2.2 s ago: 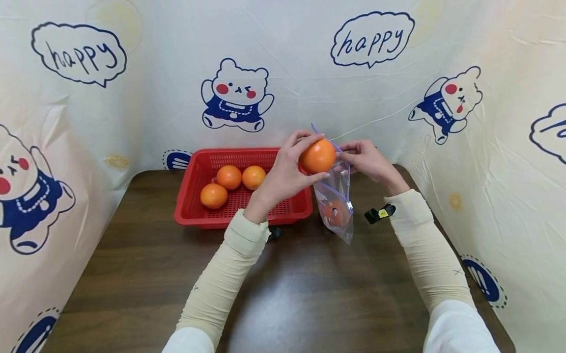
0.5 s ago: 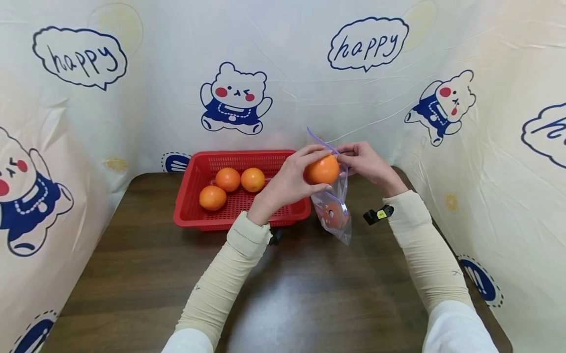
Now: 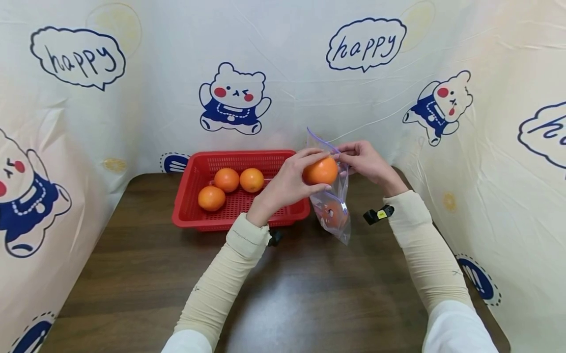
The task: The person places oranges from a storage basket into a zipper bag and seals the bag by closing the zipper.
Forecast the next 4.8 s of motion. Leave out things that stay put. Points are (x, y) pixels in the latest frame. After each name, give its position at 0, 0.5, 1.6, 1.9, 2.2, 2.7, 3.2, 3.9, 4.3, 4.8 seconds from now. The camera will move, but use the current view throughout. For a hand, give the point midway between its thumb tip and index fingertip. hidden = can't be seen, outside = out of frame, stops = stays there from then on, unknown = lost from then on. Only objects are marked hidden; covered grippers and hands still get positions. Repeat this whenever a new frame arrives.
clear zipper bag with purple seal: (332, 200) (328, 191) (325, 190) (325, 191) (325, 191) (325, 190) (328, 190) (324, 191) stops
orange: (320, 171) (322, 194) stops
left hand: (322, 172) (311, 164) (257, 175) (245, 180) (231, 186) (220, 189) (217, 192) (215, 196) (216, 199) (221, 199)
right hand: (326, 155) (330, 154) (326, 156) (326, 156) (325, 156) (325, 157) (327, 157) (323, 158) (321, 159) (315, 161)

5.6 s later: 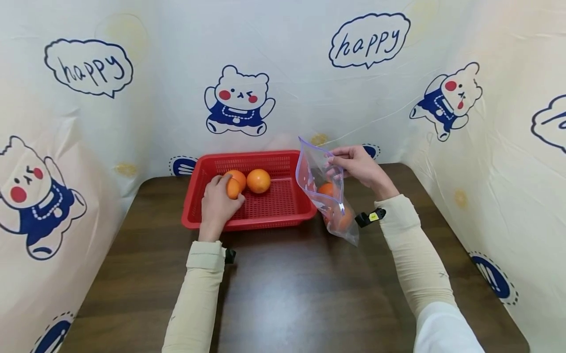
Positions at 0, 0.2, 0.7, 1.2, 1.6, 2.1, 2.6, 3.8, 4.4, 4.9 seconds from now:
clear zipper bag with purple seal: (325, 191) (327, 190) (326, 189) (326, 189) (325, 190) (325, 190) (325, 191) (332, 193) (335, 197) (337, 200)
orange: (227, 189) (227, 186) (233, 174) (243, 166) (248, 162) (258, 164) (270, 164) (301, 165) (312, 171) (316, 174)
left hand: (227, 184) (226, 180) (232, 167) (240, 159) (244, 156) (255, 157) (267, 159) (300, 164) (313, 170) (318, 174)

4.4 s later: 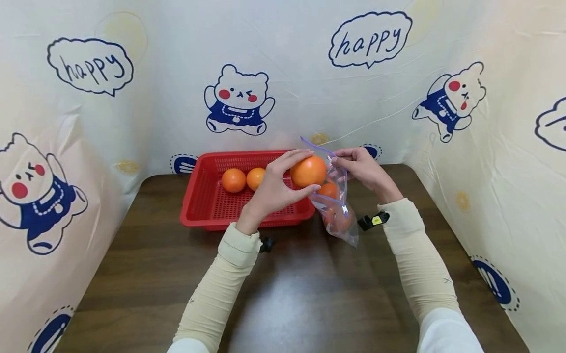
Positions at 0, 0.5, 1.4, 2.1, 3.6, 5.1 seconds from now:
orange: (309, 172) (313, 175) (318, 178) (325, 196) stops
left hand: (309, 170) (315, 175) (318, 179) (317, 180) (247, 178) (233, 183)

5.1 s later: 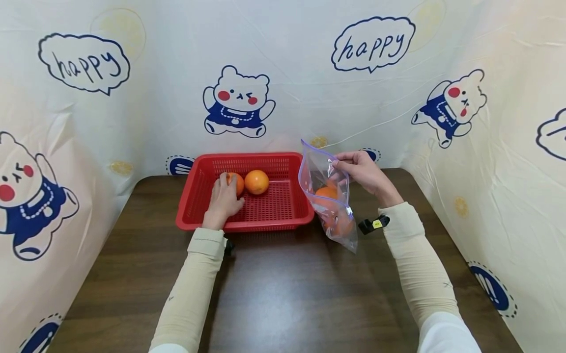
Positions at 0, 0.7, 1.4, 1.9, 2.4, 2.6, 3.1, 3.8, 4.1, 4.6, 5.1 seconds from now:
orange: (233, 184) (234, 188) (232, 196) (231, 197) (230, 196) (230, 194) (232, 191) (239, 186) (243, 184) (257, 183) (266, 180)
left hand: (231, 186) (233, 188) (234, 195) (232, 197) (230, 194) (230, 193) (233, 188) (241, 184) (246, 185) (260, 182) (269, 176)

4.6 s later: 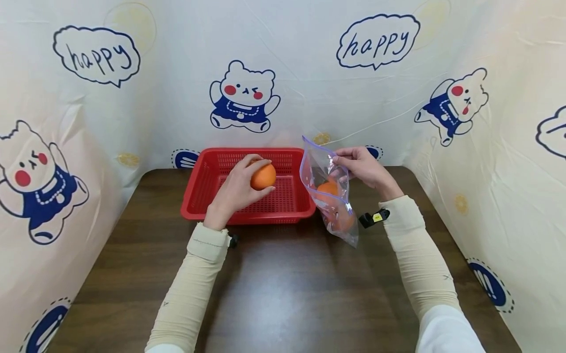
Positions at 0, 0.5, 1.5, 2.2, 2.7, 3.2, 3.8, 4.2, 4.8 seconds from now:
orange: (262, 176) (270, 173) (302, 161) (312, 164) (318, 166) (320, 168) (325, 170) (327, 194) (327, 194)
left hand: (265, 176) (273, 170) (301, 160) (312, 163) (317, 168) (318, 169) (322, 174) (320, 168) (286, 159)

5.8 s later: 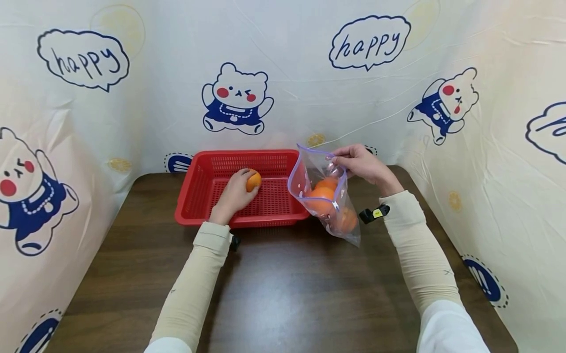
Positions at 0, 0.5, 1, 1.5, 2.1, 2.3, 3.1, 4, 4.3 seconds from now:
yellowish orange: (250, 180) (250, 181) (248, 184) (248, 190) (247, 193) (248, 193) (247, 188) (257, 184) (261, 183)
left hand: (248, 180) (247, 183) (245, 185) (247, 188) (248, 193) (248, 192) (247, 184) (256, 180) (261, 177)

